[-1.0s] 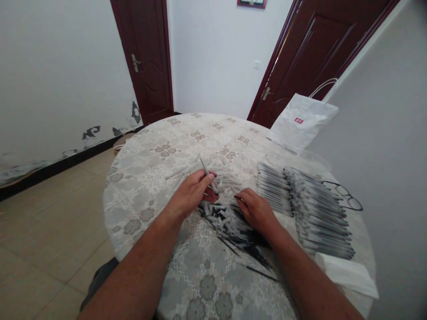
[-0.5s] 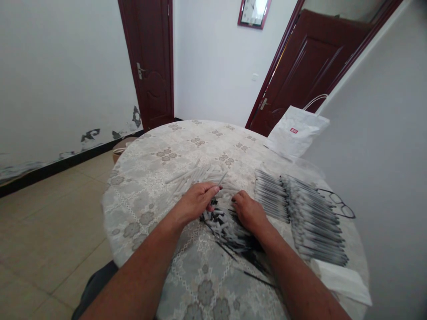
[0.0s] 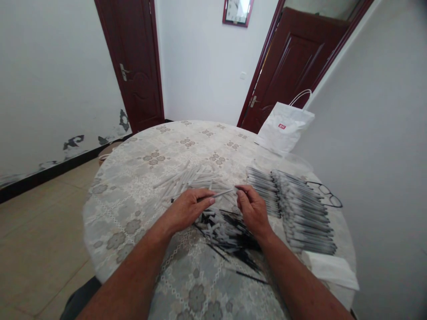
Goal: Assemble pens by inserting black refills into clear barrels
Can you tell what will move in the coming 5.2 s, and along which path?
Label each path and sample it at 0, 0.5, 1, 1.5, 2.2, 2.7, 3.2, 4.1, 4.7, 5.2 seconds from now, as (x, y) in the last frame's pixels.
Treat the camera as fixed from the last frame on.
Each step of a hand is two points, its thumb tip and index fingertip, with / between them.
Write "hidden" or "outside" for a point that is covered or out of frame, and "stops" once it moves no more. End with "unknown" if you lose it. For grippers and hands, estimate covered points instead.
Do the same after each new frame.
clear pen barrel: (220, 193) (220, 194) (221, 196) (223, 200) (227, 199) (236, 194) (260, 179) hidden hidden hidden
left hand: (215, 200)/(221, 198) (214, 200)/(219, 196) (213, 201)/(218, 198) (216, 203)/(217, 208) (221, 204)/(221, 207) (221, 203)/(222, 199) (202, 186)/(203, 185) (195, 187)/(198, 185) (214, 198)/(217, 196) (206, 185)/(206, 190)

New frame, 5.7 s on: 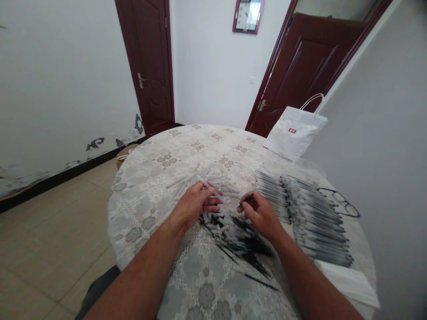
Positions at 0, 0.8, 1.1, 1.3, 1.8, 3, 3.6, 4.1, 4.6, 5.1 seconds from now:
clear pen barrel: (211, 189) (212, 190) (214, 191) (213, 191) (215, 193) (191, 182) (211, 189) (215, 191) stops
black pen refill: (246, 201) (251, 211) (247, 215) (242, 205) hidden hidden hidden hidden hidden hidden
left hand: (216, 189)/(214, 189) (215, 188)/(214, 191) (219, 191)/(216, 194) (214, 189)/(212, 192) (218, 191)/(218, 194) (199, 178)/(197, 183) (218, 188)/(216, 189) (222, 193)/(220, 192) (224, 194)/(220, 193) (226, 196)/(221, 197)
right hand: (243, 204)/(243, 204) (238, 208)/(238, 206) (237, 210)/(235, 207) (236, 213)/(237, 196) (238, 211)/(241, 186) (218, 206)/(219, 206) (237, 204)/(236, 203) (234, 206)/(235, 203) (235, 207)/(235, 204) (237, 206)/(236, 209)

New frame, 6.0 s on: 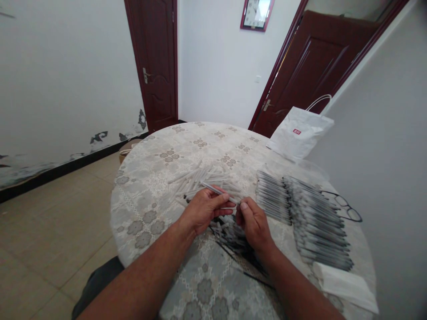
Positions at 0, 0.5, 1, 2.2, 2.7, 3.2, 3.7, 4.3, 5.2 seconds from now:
clear pen barrel: (219, 192) (219, 193) (220, 193) (260, 181) (242, 192) (239, 193) (235, 194) (231, 193) (238, 198)
left hand: (230, 196)/(226, 195) (232, 197)/(227, 197) (232, 197)/(227, 197) (238, 205)/(239, 204) (223, 178)/(214, 174) (223, 182)/(221, 176) (222, 183)/(218, 177) (219, 178)/(218, 176) (231, 191)/(229, 189)
right hand: (243, 204)/(240, 216) (242, 206)/(241, 214) (241, 206)/(240, 216) (272, 193)/(266, 185) (251, 205)/(247, 199) (250, 205)/(246, 198) (247, 208)/(243, 201) (241, 209)/(237, 200) (247, 204)/(245, 204)

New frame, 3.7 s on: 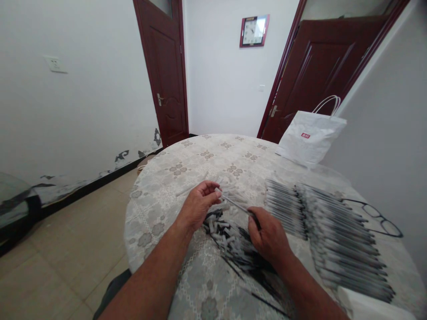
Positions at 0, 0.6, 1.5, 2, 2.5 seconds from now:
left hand: (222, 194)/(219, 188) (219, 189)/(220, 187) (231, 201)/(231, 199) (221, 191)/(222, 192) (216, 188)/(217, 189)
right hand: (252, 219)/(247, 212) (245, 221)/(240, 212) (252, 216)/(250, 215) (287, 203)/(285, 203) (274, 206)/(272, 204)

